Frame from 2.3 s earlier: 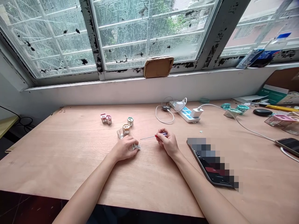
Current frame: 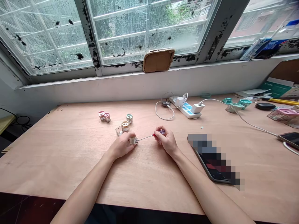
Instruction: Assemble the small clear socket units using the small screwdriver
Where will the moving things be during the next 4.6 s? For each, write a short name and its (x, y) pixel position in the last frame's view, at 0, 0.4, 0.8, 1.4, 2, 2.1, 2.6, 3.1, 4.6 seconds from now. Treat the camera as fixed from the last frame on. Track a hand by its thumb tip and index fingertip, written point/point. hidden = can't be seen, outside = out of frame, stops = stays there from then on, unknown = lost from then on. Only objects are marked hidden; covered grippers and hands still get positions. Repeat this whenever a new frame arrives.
small screwdriver with red and purple handle: (153, 136) (153, 134) (152, 135) (151, 136) (151, 136) (151, 136) (151, 136) (158, 130) (160, 143)
left hand: (134, 144)/(136, 137) (135, 144)/(138, 137) (135, 144)/(138, 138) (136, 144)/(138, 143) (135, 145)/(138, 143) (135, 144)/(138, 141) (135, 145)/(139, 142) (135, 142)/(138, 141) (136, 138)/(135, 136)
right hand: (154, 131)/(157, 132) (153, 129)/(156, 133) (152, 130)/(155, 133) (151, 131)/(154, 134) (151, 131)/(153, 134) (151, 131)/(153, 134) (151, 131)/(153, 134) (159, 126)/(163, 129) (154, 133)/(158, 143)

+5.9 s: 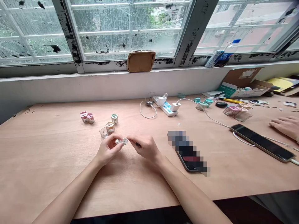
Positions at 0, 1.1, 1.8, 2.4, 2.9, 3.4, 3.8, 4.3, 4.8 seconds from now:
right hand: (132, 139)/(126, 141) (131, 141)/(123, 141) (131, 142)/(122, 141) (132, 142)/(121, 140) (134, 139)/(127, 133) (134, 140)/(127, 137) stops

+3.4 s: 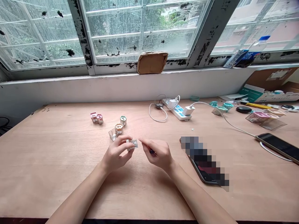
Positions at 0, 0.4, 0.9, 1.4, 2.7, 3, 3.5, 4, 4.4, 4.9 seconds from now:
small screwdriver with red and purple handle: (152, 151) (153, 151) (152, 150) (152, 150) (145, 153) (145, 154) (146, 153) (153, 142) (152, 140) (148, 140)
left hand: (131, 148)/(136, 147) (131, 149)/(136, 146) (130, 146)/(132, 141) (130, 144)/(130, 141) (134, 149)/(129, 141) (134, 149)/(130, 142) (134, 149)/(129, 141) (132, 147)/(127, 139) (132, 147)/(130, 138) (131, 148)/(130, 138)
right hand: (145, 144)/(138, 141) (145, 143)/(139, 141) (145, 143)/(139, 141) (143, 143)/(138, 141) (138, 147)/(131, 146) (138, 148)/(133, 147) (138, 147)/(133, 144) (147, 138)/(142, 135) (148, 133)/(148, 140) (145, 135)/(145, 139)

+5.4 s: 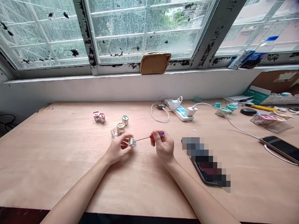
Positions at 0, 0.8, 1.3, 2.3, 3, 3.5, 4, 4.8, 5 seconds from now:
small screwdriver with red and purple handle: (150, 137) (150, 137) (150, 137) (146, 138) stops
right hand: (153, 131)/(152, 135) (153, 131)/(152, 136) (153, 131)/(151, 136) (145, 134)/(147, 139) (145, 137)/(147, 139) stops

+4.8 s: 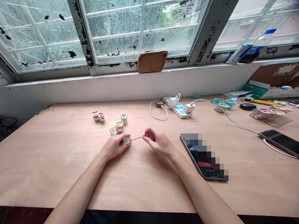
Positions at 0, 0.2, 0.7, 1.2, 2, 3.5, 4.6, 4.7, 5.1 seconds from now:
small white socket insert: (127, 141) (127, 141) (127, 141) (127, 141) (114, 131) (127, 144) (133, 145) (132, 146) (131, 148)
small clear plastic casing: (113, 131) (113, 131) (113, 131) (113, 131) (112, 133) (128, 148) (133, 148) (133, 148) (131, 150)
left hand: (128, 144)/(130, 137) (127, 144)/(131, 136) (128, 144)/(131, 137) (128, 144)/(130, 136) (113, 131)/(118, 123) (129, 153)/(126, 143) (136, 151)/(137, 141) (136, 150)/(136, 143) (132, 153)/(135, 147)
right hand: (143, 137)/(146, 137) (142, 136)/(146, 138) (140, 135)/(147, 140) (142, 133)/(146, 140) (145, 129)/(148, 136) (145, 131)/(148, 137) (142, 132)/(145, 138) stops

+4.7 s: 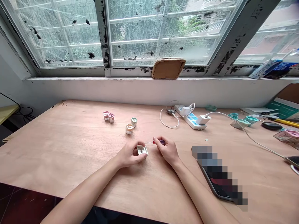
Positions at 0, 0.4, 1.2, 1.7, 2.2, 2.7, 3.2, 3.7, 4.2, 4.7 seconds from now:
small screwdriver with red and purple handle: (153, 142) (153, 143) (153, 143) (153, 143) (157, 143) (157, 142) (159, 137) (154, 131) stops
small white socket insert: (142, 150) (140, 152) (140, 152) (142, 154) (146, 155) (128, 144) (115, 136) (118, 124) (120, 122) (120, 122)
small clear plastic casing: (142, 152) (140, 154) (140, 154) (142, 156) (145, 157) (128, 147) (114, 139) (118, 127) stops
left hand: (145, 155)/(146, 148) (141, 157)/(145, 152) (146, 157)/(148, 152) (150, 162)/(151, 154) (148, 160)/(152, 155) (128, 156)/(133, 149) (117, 141)/(114, 124) (120, 129)/(115, 116) stops
right hand: (153, 137)/(155, 144) (153, 138)/(155, 144) (153, 137)/(155, 144) (153, 138)/(155, 144) (157, 136)/(157, 142) (158, 135)/(158, 141) (158, 134)/(158, 135) (157, 132)/(155, 132) stops

